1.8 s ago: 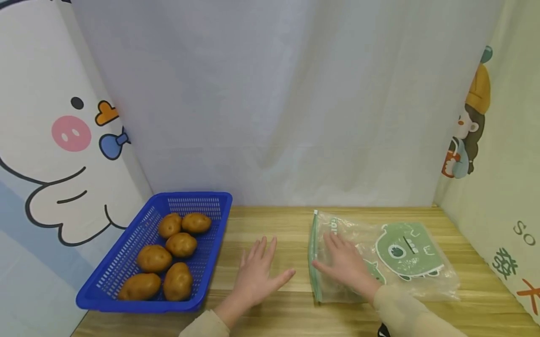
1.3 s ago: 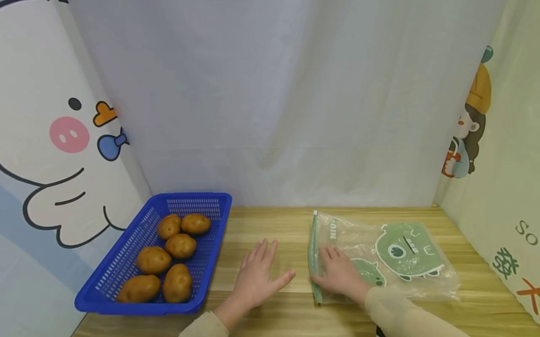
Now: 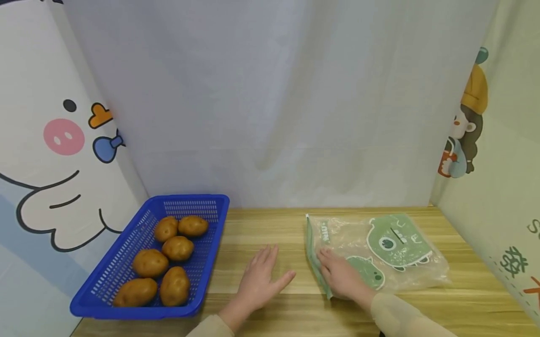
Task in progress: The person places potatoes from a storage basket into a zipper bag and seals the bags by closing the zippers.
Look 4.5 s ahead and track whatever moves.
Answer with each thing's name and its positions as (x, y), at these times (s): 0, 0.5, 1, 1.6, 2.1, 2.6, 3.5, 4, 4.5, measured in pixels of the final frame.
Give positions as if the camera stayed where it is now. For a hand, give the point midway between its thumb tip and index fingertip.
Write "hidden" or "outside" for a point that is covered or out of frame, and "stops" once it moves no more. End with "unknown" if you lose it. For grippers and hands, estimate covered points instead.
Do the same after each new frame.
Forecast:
clear zipper bag with green print: (375, 256) (365, 252) (352, 249) (328, 223) (319, 218) (323, 224) (316, 222) (312, 213) (314, 216)
left hand: (281, 252) (288, 246) (288, 243) (268, 227) (274, 221) (287, 224) (261, 223) (272, 210) (234, 209)
right hand: (312, 253) (311, 243) (314, 237) (344, 222) (340, 223) (313, 224) (346, 212) (333, 189) (330, 189)

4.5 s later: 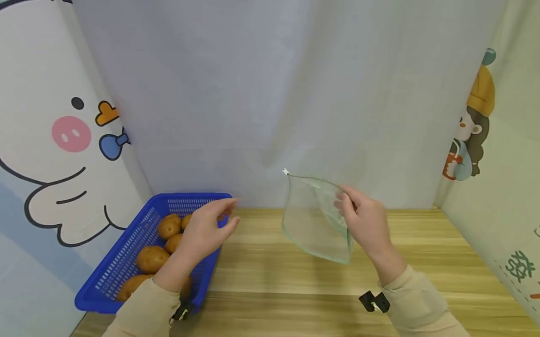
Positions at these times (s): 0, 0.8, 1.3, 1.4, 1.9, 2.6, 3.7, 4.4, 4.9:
clear zipper bag with green print: (317, 216) (306, 222) (302, 226) (302, 226) (301, 227) (302, 226) (302, 225) (301, 224) (306, 223)
brown potato: (178, 244) (178, 244) (178, 244) (178, 244) (178, 244) (185, 248) (211, 217) (263, 209) (291, 216)
left hand: (238, 207) (177, 220) (175, 225) (178, 225) (191, 229) (195, 244) (216, 211) (265, 205) (292, 215)
right hand: (333, 189) (315, 189) (312, 192) stops

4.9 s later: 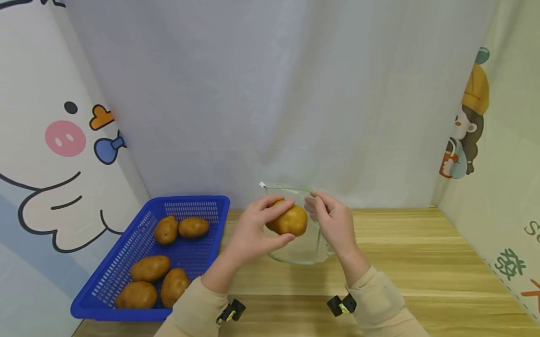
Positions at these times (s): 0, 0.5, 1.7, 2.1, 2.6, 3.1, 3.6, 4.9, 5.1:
brown potato: (175, 286) (175, 286) (175, 286) (175, 286) (175, 286) (175, 286) (175, 286) (181, 284) (182, 275)
left hand: (289, 217) (295, 223) (270, 223) (234, 231) (202, 244) (196, 262) (195, 272) (189, 276) (190, 265)

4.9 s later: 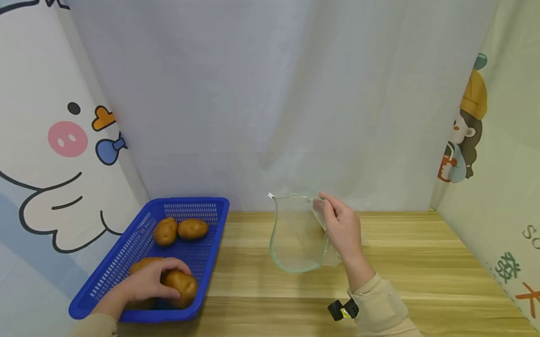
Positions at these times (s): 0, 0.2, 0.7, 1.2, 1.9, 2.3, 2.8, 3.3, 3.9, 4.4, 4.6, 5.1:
brown potato: (180, 286) (182, 276) (190, 249) (215, 245) (257, 237) (280, 232) (290, 230) (300, 247) hidden hidden hidden hidden
left hand: (188, 277) (189, 266) (194, 242) (217, 237) (257, 231) (278, 228) (290, 225) (296, 228) (278, 228) (236, 227) (219, 228) (185, 235)

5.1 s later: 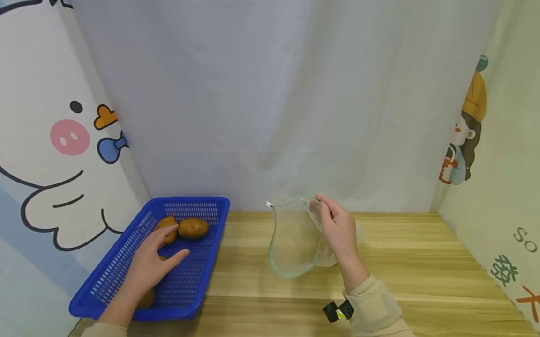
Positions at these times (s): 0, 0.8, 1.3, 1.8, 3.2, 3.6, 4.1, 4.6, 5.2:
brown potato: (149, 269) (149, 269) (153, 268) (157, 269) (176, 266) (188, 248) (216, 242) (243, 236) (293, 238)
left hand: (186, 234) (169, 250) (167, 256) (168, 264) (185, 257) (195, 242) (220, 237) (247, 231) (291, 234)

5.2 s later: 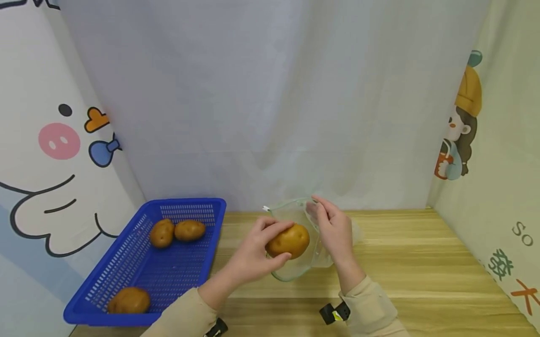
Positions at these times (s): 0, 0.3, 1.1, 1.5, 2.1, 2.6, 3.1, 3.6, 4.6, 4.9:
brown potato: (288, 241) (294, 240) (310, 240) stops
brown potato: (129, 301) (129, 301) (129, 301) (129, 301) (129, 301) (129, 301) (129, 301) (129, 301) (151, 301) (153, 300)
left hand: (287, 235) (293, 235) (296, 230) (284, 235) (224, 234) (173, 238) (154, 260) (153, 271) (171, 286) (170, 289)

